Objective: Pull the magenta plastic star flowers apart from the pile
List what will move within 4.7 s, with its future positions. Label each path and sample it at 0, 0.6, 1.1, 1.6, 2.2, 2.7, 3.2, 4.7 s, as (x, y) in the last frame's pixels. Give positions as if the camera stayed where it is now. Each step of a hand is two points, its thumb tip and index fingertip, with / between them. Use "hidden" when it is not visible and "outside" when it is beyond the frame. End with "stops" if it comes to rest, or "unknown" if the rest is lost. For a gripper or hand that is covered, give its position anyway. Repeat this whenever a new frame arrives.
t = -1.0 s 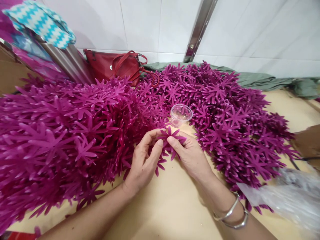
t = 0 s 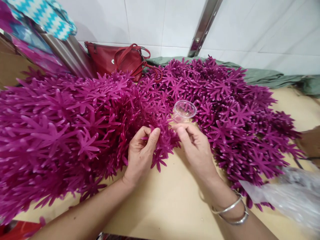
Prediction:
left hand: (160, 129)/(153, 142) (161, 130)/(154, 148) (162, 138)/(159, 130) (174, 144)/(173, 131) (160, 132)/(163, 129) (159, 127)/(158, 122) (156, 128)/(157, 123) (162, 128)/(159, 130)
right hand: (177, 127)/(171, 129) (163, 140)/(165, 141) (213, 122)/(220, 119) (185, 130)/(183, 134) (167, 120)/(174, 121) (171, 117)/(167, 115) (165, 147)/(154, 136) (190, 127)/(188, 128)

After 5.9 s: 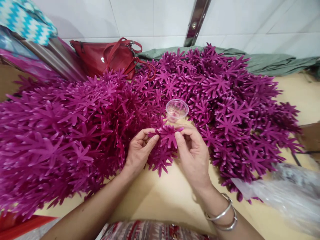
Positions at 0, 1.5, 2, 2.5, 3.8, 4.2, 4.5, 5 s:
small bunch of magenta star flowers: (170, 135) (177, 135) (183, 137) (183, 135) (183, 133) (186, 134) (181, 136) (177, 135)
left hand: (159, 135)/(156, 132) (159, 136)/(157, 147) (148, 129)/(145, 121) (149, 129)/(152, 133) (152, 133)/(144, 130) (147, 135)/(146, 123) (153, 134)/(147, 123) (154, 135)/(150, 134)
right hand: (180, 133)/(179, 136) (174, 131)/(169, 131) (174, 131)/(173, 136) (174, 131)/(174, 134) (175, 130)/(177, 123) (178, 129)/(175, 120) (176, 130)/(171, 126) (173, 133)/(167, 130)

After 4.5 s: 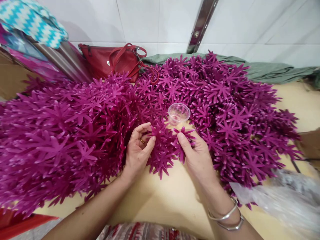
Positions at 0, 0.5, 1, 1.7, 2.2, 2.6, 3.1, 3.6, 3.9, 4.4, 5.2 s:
small bunch of magenta star flowers: (183, 139) (179, 138) (178, 141) (177, 141) (176, 141) (179, 141) (179, 141) (173, 143) (172, 144) (173, 136) (178, 140)
left hand: (155, 136)/(149, 125) (156, 137)/(153, 136) (153, 139)/(148, 139) (155, 136)/(148, 134) (157, 143)/(157, 127) (149, 134)/(148, 138) (157, 137)/(152, 134) (158, 141)/(162, 138) (161, 144)/(166, 143) (141, 128)/(147, 129) (156, 141)/(157, 129)
right hand: (178, 133)/(173, 128) (175, 136)/(169, 132) (170, 137)/(168, 136) (172, 136)/(170, 146) (170, 138)/(165, 145) (176, 134)/(172, 145) (174, 136)/(171, 142) (166, 141)/(166, 141) (163, 143)/(163, 143) (173, 135)/(173, 125) (170, 138)/(172, 137)

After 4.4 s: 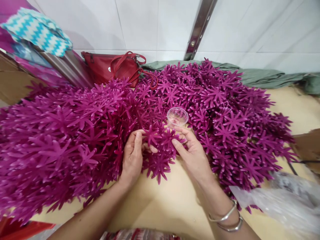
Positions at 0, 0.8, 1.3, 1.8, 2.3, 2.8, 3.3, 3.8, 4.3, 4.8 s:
small bunch of magenta star flowers: (171, 139) (177, 144) (173, 147) (177, 142) (177, 142) (173, 147) (180, 145) (183, 140) (183, 140) (176, 145)
left hand: (140, 132)/(146, 133) (155, 145)/(156, 133) (159, 146)/(162, 141) (152, 136)/(149, 132) (151, 138)/(148, 139) (160, 145)/(162, 142) (148, 140)/(151, 139) (146, 138)/(143, 143) (154, 139)/(150, 136) (159, 142)/(154, 145)
right hand: (172, 138)/(172, 129) (169, 141)/(171, 141) (164, 146)/(168, 149) (171, 139)/(169, 138) (172, 139)/(173, 145) (164, 146)/(167, 150) (170, 140)/(172, 146) (182, 135)/(180, 134) (178, 136)/(177, 133) (165, 146)/(167, 137)

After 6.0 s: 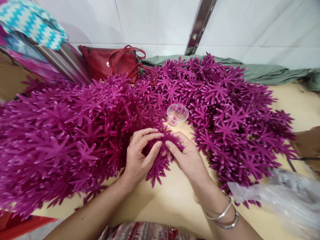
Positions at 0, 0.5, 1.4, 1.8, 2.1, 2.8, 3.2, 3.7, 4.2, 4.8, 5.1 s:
small bunch of magenta star flowers: (170, 142) (169, 139) (172, 144) (173, 142) (171, 151) hidden hidden hidden hidden hidden hidden
magenta plastic star flower: hidden hidden (132, 124) (189, 179) (204, 207) (192, 181) (159, 143) (165, 148) (165, 149) (158, 138) hidden
left hand: (159, 143)/(162, 135) (140, 133)/(140, 129) (135, 133)/(130, 119) (179, 197)/(193, 179) (197, 231)/(222, 217) (196, 197)/(205, 184) (155, 145)/(159, 137) (162, 155)/(165, 140) (167, 150)/(161, 143) (150, 138)/(152, 135) (156, 145)/(155, 138)
right hand: (165, 140)/(163, 139) (169, 139)/(166, 133) (169, 147)/(167, 124) (167, 139)/(164, 129) (161, 145)/(166, 149) (178, 136)/(171, 134) (170, 138)/(164, 135) (185, 133)/(177, 131) (164, 154)/(165, 135) (183, 131)/(182, 128) (171, 136)/(175, 135)

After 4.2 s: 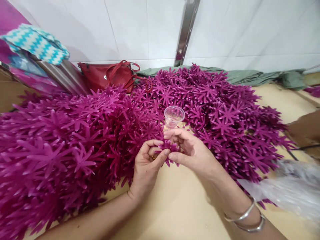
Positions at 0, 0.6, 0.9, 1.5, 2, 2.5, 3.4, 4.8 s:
magenta plastic star flower: (166, 148) (158, 139) hidden hidden hidden hidden hidden hidden
magenta plastic star flower: hidden (177, 133) (177, 139) (171, 142) (173, 139) (179, 136) (171, 146) (165, 139)
left hand: (169, 149)/(162, 144) (150, 139)/(151, 137) (157, 145)/(155, 139) (150, 143)/(154, 141) (158, 142)/(155, 144) (156, 141)/(154, 148) (157, 147)/(160, 148) (157, 145)/(160, 145)
right hand: (166, 152)/(165, 135) (182, 128)/(181, 126) (171, 135)/(174, 135) (169, 138)/(167, 140) (170, 135)/(171, 139) (174, 132)/(172, 136) (164, 144)/(170, 150) (167, 141)/(164, 137)

